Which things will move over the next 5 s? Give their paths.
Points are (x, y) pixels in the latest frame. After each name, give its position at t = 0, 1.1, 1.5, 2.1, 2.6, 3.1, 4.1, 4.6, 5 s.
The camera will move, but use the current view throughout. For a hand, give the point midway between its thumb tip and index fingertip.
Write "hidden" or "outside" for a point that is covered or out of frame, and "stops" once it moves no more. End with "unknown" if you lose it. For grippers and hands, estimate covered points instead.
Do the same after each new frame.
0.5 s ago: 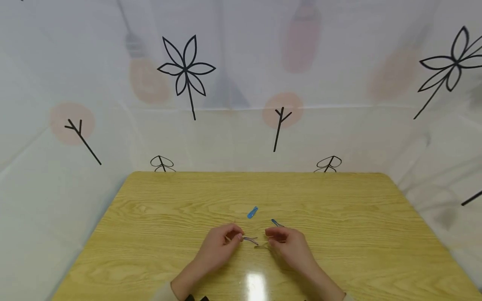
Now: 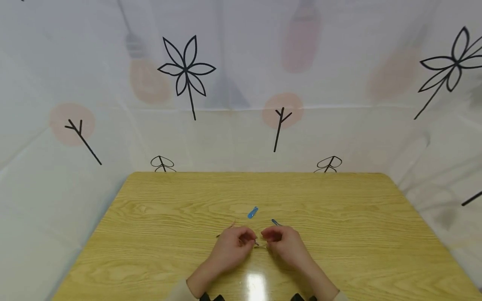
beige snap hair clip: (261, 247) (261, 247) (263, 246) (260, 240) (262, 233) stops
left hand: (262, 242) (265, 248) (265, 246) (266, 241) (266, 235) (264, 231) stops
right hand: (272, 242) (271, 244) (272, 242) (268, 238) (270, 234) (273, 231) stops

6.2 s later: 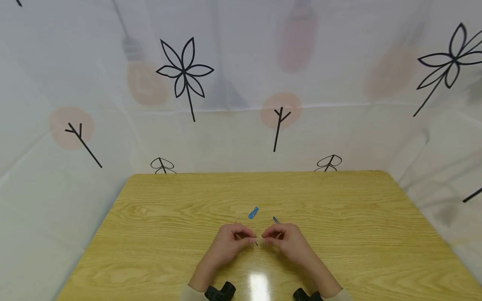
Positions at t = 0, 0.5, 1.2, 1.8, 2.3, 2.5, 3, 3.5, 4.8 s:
beige snap hair clip: (259, 239) (259, 244) (259, 253) stops
left hand: (262, 240) (263, 246) (263, 254) (262, 257) (262, 258) (262, 256) (259, 237) (256, 231) (257, 238)
right hand: (270, 240) (270, 245) (271, 253) (270, 257) (270, 258) (270, 256) (269, 241) (267, 238) (264, 239)

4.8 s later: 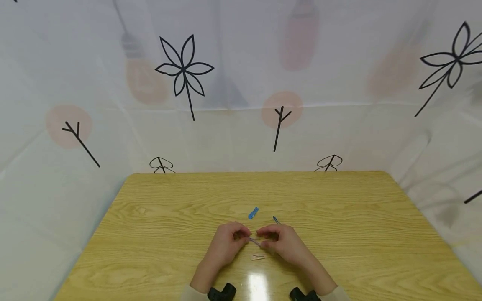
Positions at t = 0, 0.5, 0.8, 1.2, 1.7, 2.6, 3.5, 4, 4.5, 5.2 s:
purple snap hair clip: (254, 241) (254, 233) (255, 228) (255, 226) (256, 224) (255, 223) (255, 224) stops
left hand: (257, 238) (256, 232) (257, 228) (256, 225) (258, 225) (258, 223) (259, 226) stops
right hand: (264, 240) (265, 236) (267, 231) (267, 228) (270, 227) (268, 226) (267, 224) (269, 226) stops

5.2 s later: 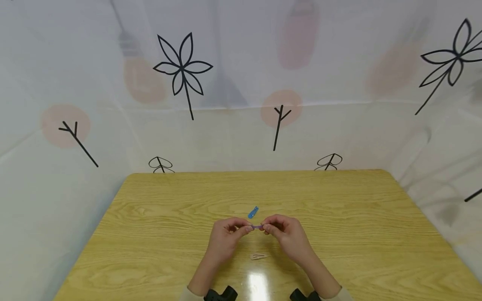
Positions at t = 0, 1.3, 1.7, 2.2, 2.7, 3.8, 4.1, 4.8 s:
purple snap hair clip: (256, 227) (257, 231) (257, 238) (257, 244) (258, 247) stops
left hand: (259, 228) (260, 232) (260, 239) (260, 245) (262, 250) (260, 251) (260, 250) (260, 245)
right hand: (270, 228) (270, 231) (271, 237) (269, 245) (269, 249) (269, 250) (268, 250) (270, 246)

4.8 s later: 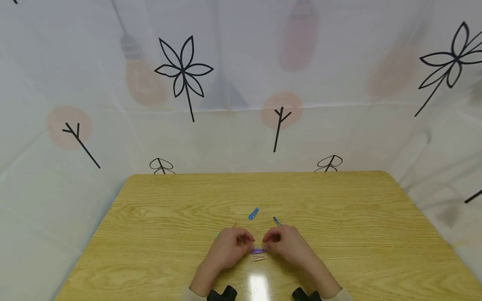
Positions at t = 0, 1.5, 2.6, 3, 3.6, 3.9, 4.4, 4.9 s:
blue snap hair clip: (277, 222) (277, 226) (275, 228) (274, 228) (258, 231) stops
left hand: (260, 246) (266, 241) (265, 240) (264, 238) (261, 232) stops
right hand: (270, 247) (286, 230) (284, 232) (281, 232) (268, 234) (268, 235) (268, 231) (268, 230)

